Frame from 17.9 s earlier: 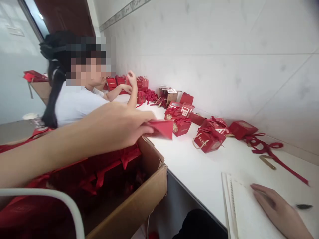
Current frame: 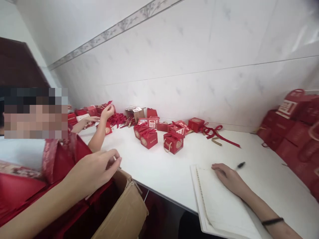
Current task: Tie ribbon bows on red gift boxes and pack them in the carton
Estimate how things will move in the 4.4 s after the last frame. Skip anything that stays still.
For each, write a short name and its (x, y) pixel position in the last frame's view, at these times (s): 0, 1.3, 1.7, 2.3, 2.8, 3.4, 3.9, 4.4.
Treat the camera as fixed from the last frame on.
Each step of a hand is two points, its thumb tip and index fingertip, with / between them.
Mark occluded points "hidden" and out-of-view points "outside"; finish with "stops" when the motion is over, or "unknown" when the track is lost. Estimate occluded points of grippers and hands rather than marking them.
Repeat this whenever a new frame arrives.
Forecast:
red gift box with rope handle and ribbon bow: (173, 142) (178, 187) (179, 189) (180, 188) stops
right hand: (215, 170)/(212, 169) (205, 185)/(201, 179) (198, 192)/(191, 184) (191, 185)/(189, 186) (192, 179)/(193, 177) (195, 180)/(191, 174) (194, 177)/(193, 181) (197, 182)/(194, 171)

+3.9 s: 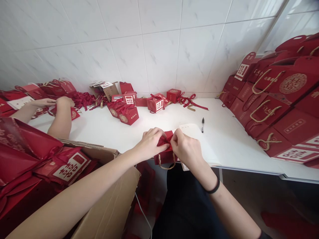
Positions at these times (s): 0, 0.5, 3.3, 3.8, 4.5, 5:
left hand: (167, 144)/(165, 140) (167, 145)/(165, 140) (173, 149)/(166, 142) (172, 157)/(166, 142) (171, 153)/(165, 141) (169, 151)/(165, 142)
right hand: (176, 137)/(175, 140) (178, 140)/(176, 133) unknown

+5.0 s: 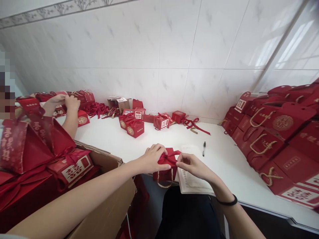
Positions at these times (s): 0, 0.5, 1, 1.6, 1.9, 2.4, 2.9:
left hand: (171, 167)/(167, 158) (171, 167)/(167, 157) (171, 166)/(167, 157) (172, 166)/(167, 156) (172, 165)/(167, 156) (173, 163)/(168, 156) (159, 148)/(153, 154)
right hand: (175, 161)/(181, 166) (174, 149)/(175, 153) (175, 145)/(177, 152) (171, 154)/(175, 158) (172, 150)/(176, 159) (179, 151)/(184, 161) (176, 155)/(178, 164)

